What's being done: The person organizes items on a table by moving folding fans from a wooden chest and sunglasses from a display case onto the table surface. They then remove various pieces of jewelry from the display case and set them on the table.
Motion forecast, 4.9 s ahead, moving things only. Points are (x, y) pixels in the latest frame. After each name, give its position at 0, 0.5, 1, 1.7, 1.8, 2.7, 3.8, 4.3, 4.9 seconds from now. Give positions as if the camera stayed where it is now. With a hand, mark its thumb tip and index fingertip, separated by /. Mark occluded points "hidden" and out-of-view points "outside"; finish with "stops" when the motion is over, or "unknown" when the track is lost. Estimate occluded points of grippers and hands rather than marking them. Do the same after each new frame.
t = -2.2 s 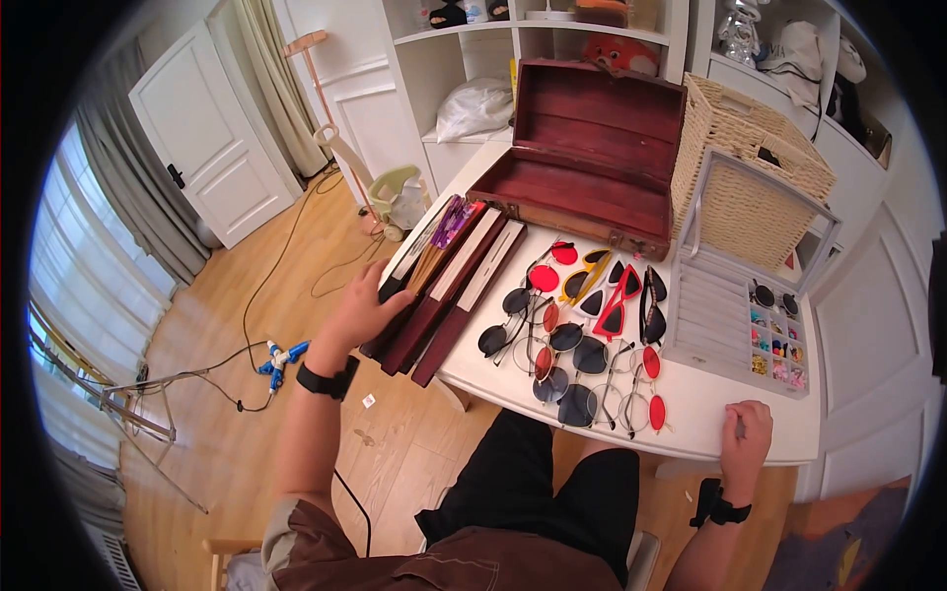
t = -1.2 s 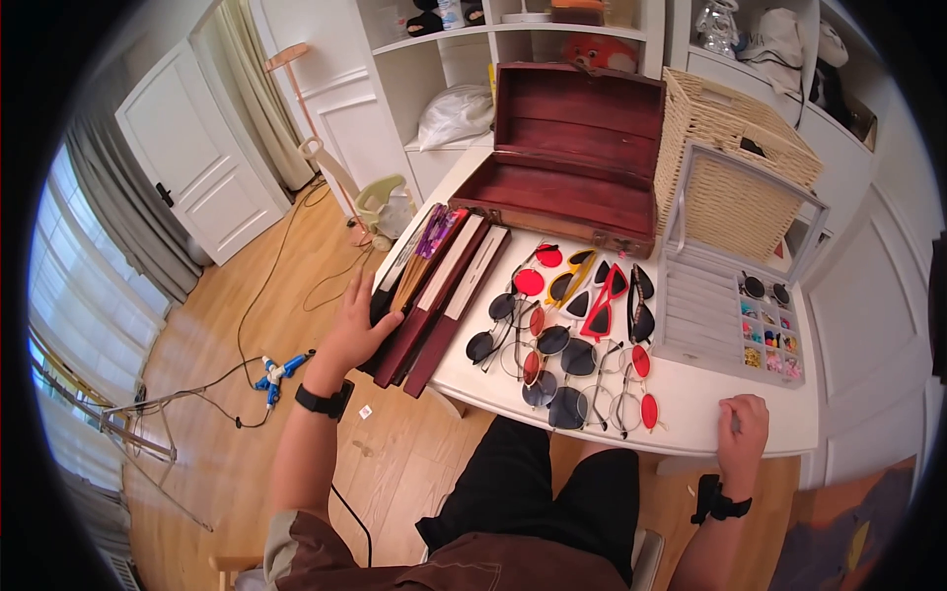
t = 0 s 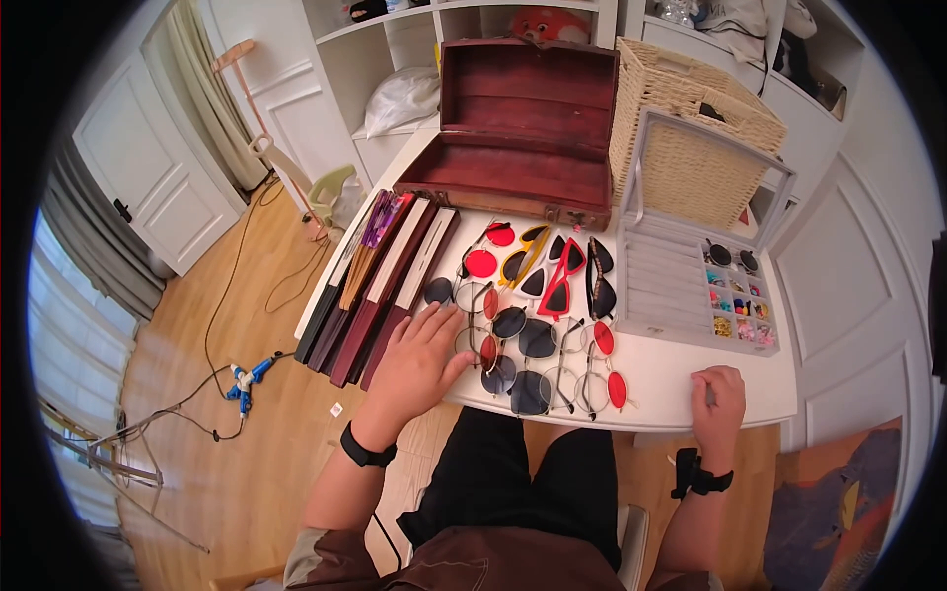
round black sunglasses: (734, 259) (734, 259) (734, 259) (734, 259) (734, 259) (734, 259) (729, 258) (732, 216) (458, 247)
left hand: (468, 356)/(460, 317) (475, 362)/(474, 326) (474, 364)/(476, 334) (466, 383)/(471, 332) (463, 386)/(475, 336) (471, 379)/(485, 349) (480, 366)/(479, 355) stops
right hand: (698, 383)/(700, 379) (699, 382)/(701, 379) (699, 382)/(700, 379) (697, 381)/(698, 379) (696, 383)/(698, 380) (697, 381)/(699, 380) (738, 262)/(737, 262) (738, 228)/(737, 222) (468, 235)/(467, 240)

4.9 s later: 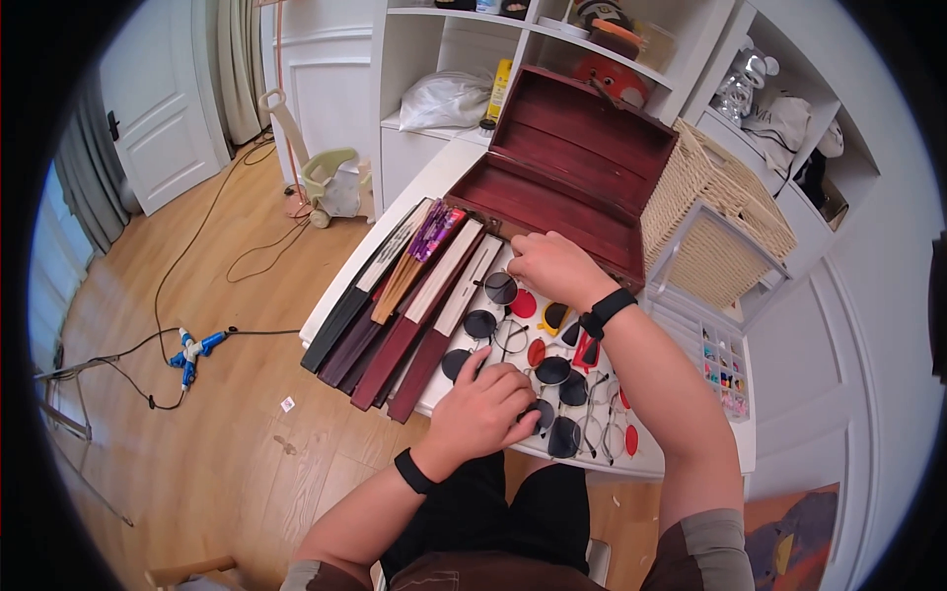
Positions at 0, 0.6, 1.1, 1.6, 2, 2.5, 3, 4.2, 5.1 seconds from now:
left hand: (531, 415)/(529, 397) (533, 415)/(529, 399) (531, 414)/(529, 399) (531, 415)/(531, 404) (532, 414)/(532, 401) (529, 417)/(532, 402) (522, 411)/(530, 403) (457, 542)/(434, 549) (464, 538)/(438, 546)
right hand: (522, 274)/(518, 278) (522, 276)/(518, 279) (539, 274)/(531, 271) (660, 436)/(665, 416) (625, 467)/(631, 440) (613, 460)/(622, 428) (616, 450)/(625, 422) (732, 414)/(738, 401) (711, 343)/(701, 340)

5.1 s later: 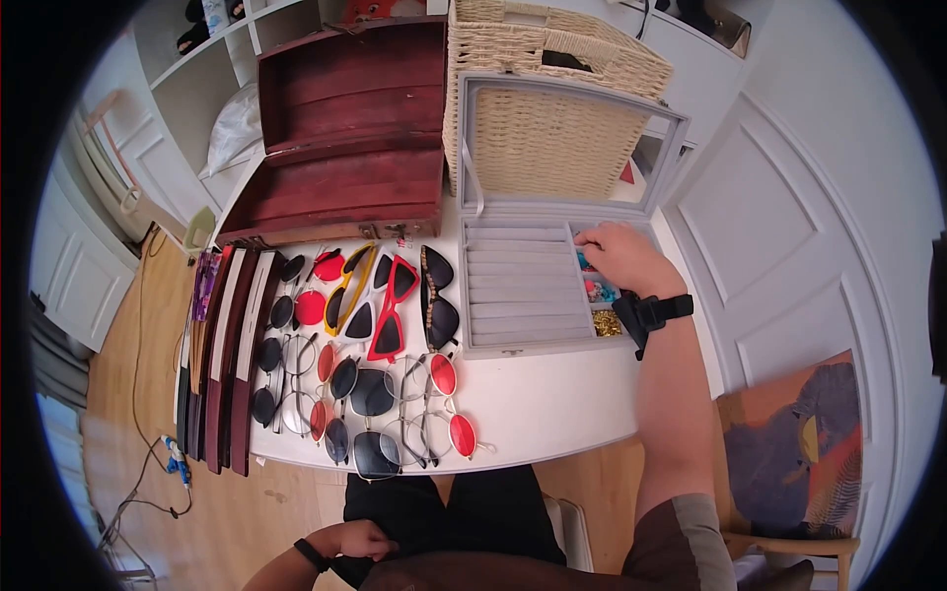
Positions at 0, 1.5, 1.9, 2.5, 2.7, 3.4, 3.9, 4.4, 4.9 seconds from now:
bronze ball dangling jewelry: hidden hidden (579, 238) (567, 278) (513, 386) (494, 385) (487, 377) stops
right hand: (588, 249)/(578, 247) (585, 249)/(574, 237) (588, 243)/(578, 239) (579, 264)/(576, 258) (529, 363)/(520, 360) (510, 379)/(512, 372) (627, 235)/(620, 230) (610, 246)/(614, 255) (623, 226)/(622, 228)

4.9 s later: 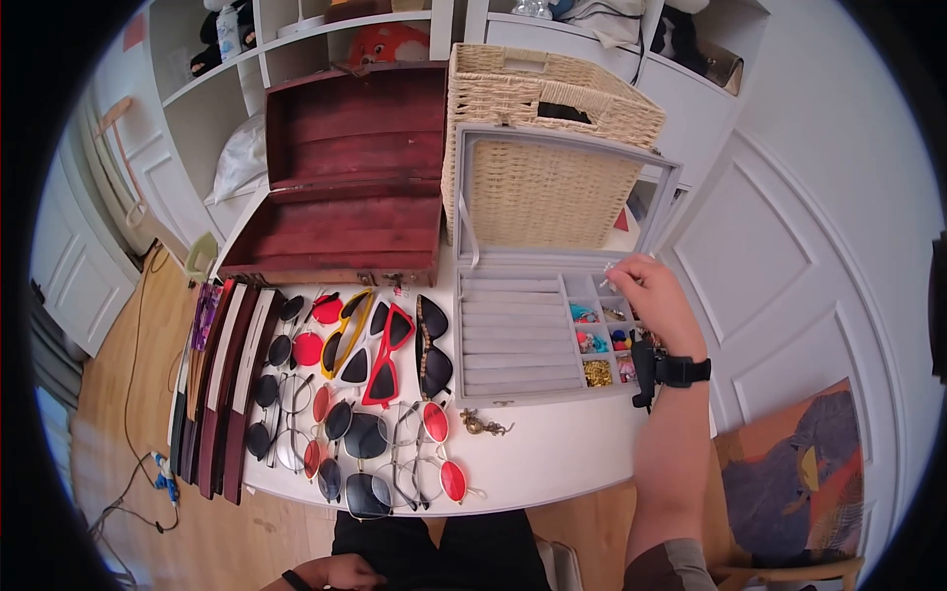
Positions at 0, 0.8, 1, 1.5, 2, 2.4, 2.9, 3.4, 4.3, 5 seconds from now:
white pearl jewelry: (607, 278) (515, 421) (523, 416) stops
gold chain jewelry with ring: (626, 290) (626, 290) (626, 290) (626, 290) hidden hidden hidden (632, 297) (587, 343) (566, 399)
right hand: (615, 277)/(614, 278) (530, 424)/(538, 423) (555, 369)/(560, 370) (637, 292)/(631, 294) (635, 296)/(627, 294) (636, 298)/(626, 296) (637, 296)/(626, 291) (636, 292)/(631, 291) (620, 322)/(611, 316) (581, 389)/(573, 390)

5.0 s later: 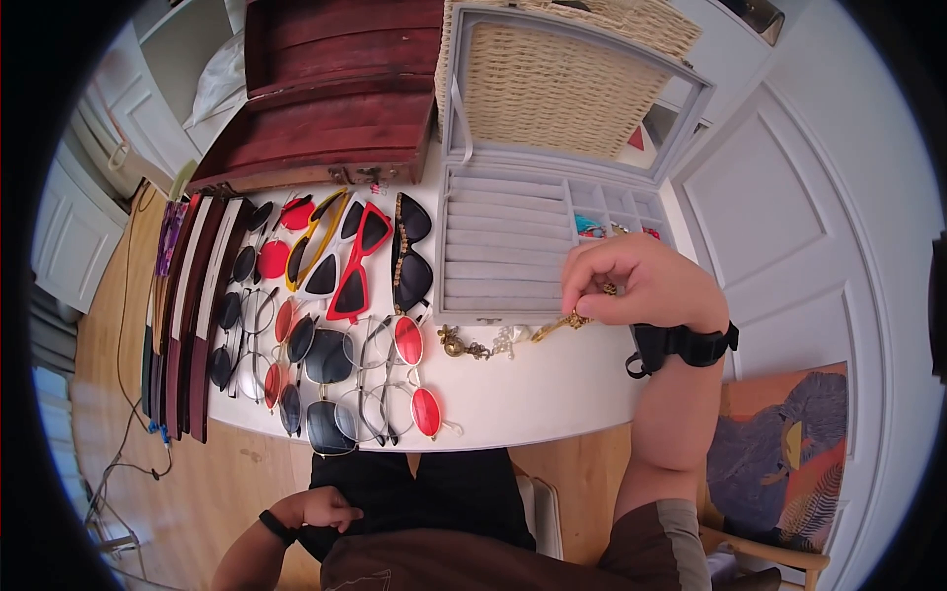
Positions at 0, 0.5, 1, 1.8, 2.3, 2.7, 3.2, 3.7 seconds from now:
gold chain jewelry with ring: (564, 324) (560, 336) stops
right hand: (585, 314)/(574, 314) (572, 315)/(568, 315) (575, 320)/(575, 325) (604, 228)/(598, 224) (599, 232)/(585, 224) (598, 230)/(592, 231) (600, 232)/(588, 224) (601, 217)/(596, 221)

